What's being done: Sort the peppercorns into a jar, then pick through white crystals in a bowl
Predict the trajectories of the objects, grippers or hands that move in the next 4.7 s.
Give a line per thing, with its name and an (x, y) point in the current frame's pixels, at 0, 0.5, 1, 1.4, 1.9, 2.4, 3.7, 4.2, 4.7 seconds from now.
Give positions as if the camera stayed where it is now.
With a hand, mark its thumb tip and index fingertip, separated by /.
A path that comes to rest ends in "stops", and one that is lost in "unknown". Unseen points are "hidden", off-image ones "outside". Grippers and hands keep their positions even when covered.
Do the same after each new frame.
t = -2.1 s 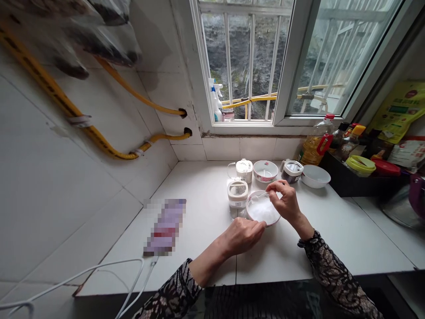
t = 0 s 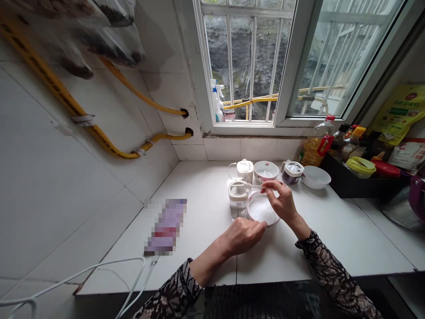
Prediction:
small white plastic spoon: (252, 186) (262, 199) (263, 201) (261, 200) (262, 198) (261, 193) (260, 200) (256, 203) (260, 196)
right hand: (266, 187)/(261, 188) (268, 193)/(264, 197) (267, 195)/(264, 200) (268, 195)/(264, 198) (272, 191)/(269, 193) (272, 188)/(269, 189) (267, 197)/(262, 201) (270, 203)/(258, 205) (271, 198)/(261, 198)

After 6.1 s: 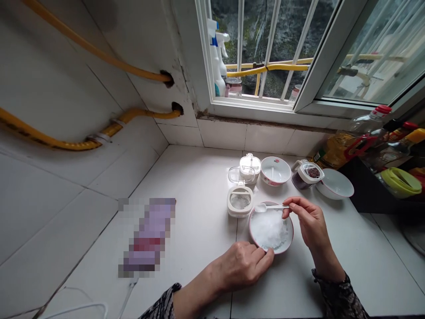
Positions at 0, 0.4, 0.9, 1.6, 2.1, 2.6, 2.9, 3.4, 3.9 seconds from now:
small white plastic spoon: (272, 207) (248, 205) (273, 214) (265, 220) (270, 215) (252, 202) (263, 207) (274, 229) (271, 225)
right hand: (289, 202)/(283, 204) (271, 216)/(257, 213) (288, 213)/(281, 216) (279, 217)/(271, 222) (285, 207)/(281, 212) (274, 215)/(261, 209) (283, 216)/(274, 213) (284, 220)/(278, 228) (285, 214)/(278, 220)

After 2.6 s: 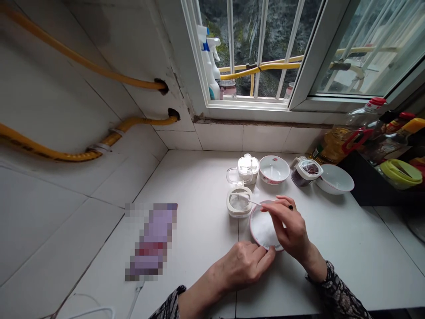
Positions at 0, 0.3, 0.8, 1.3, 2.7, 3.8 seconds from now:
small white plastic spoon: (250, 201) (262, 205) (274, 227) (271, 223) (270, 213) (265, 225)
right hand: (272, 213)/(260, 208) (282, 213)/(272, 211) (284, 217)/(278, 226) (285, 212)/(277, 218) (284, 204)/(279, 208) (277, 219)/(270, 226)

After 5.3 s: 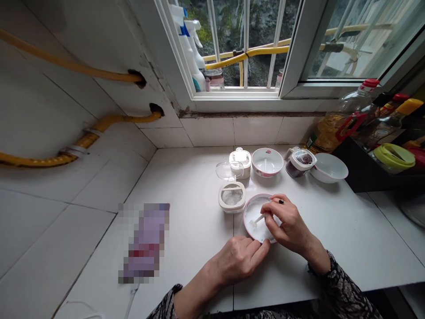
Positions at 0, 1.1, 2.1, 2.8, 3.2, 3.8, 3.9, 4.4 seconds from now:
small white plastic spoon: (259, 219) (263, 201) (262, 213) (263, 211) (257, 211) (263, 204) (262, 201) (237, 200)
right hand: (270, 212)/(263, 218) (277, 192)/(273, 193) (273, 207)/(265, 213) (272, 204)/(265, 209) (270, 205)/(263, 211) (279, 195)/(274, 199) (278, 193)/(274, 196) (261, 207)/(246, 207)

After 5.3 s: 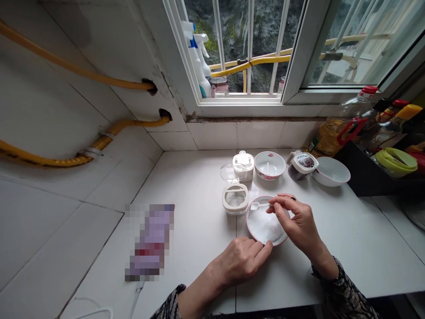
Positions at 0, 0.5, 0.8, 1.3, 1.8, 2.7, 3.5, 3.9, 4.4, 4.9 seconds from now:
small white plastic spoon: (262, 206) (262, 204) (261, 209) (267, 206) (265, 206) (265, 208) (256, 197) (272, 214) (276, 205) (261, 194)
right hand: (272, 204)/(265, 206) (275, 204)/(264, 205) (275, 207)/(264, 210) (280, 200)/(271, 203) (278, 201)/(269, 203) (277, 199)/(272, 204) (277, 204)/(265, 202) (282, 208)/(275, 214) (289, 197)/(283, 201) (276, 193)/(271, 192)

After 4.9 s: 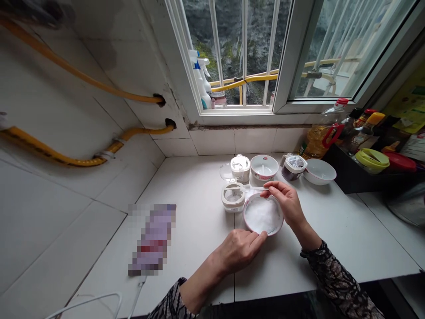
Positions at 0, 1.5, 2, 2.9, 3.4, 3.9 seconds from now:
small white plastic spoon: (256, 189) (270, 200) (261, 191) (271, 197) (269, 200) (266, 196)
right hand: (269, 187)/(264, 187) (281, 192)/(277, 195) (274, 188)/(269, 188) (277, 193)/(271, 198) (279, 192)/(274, 195) (280, 190)/(274, 191)

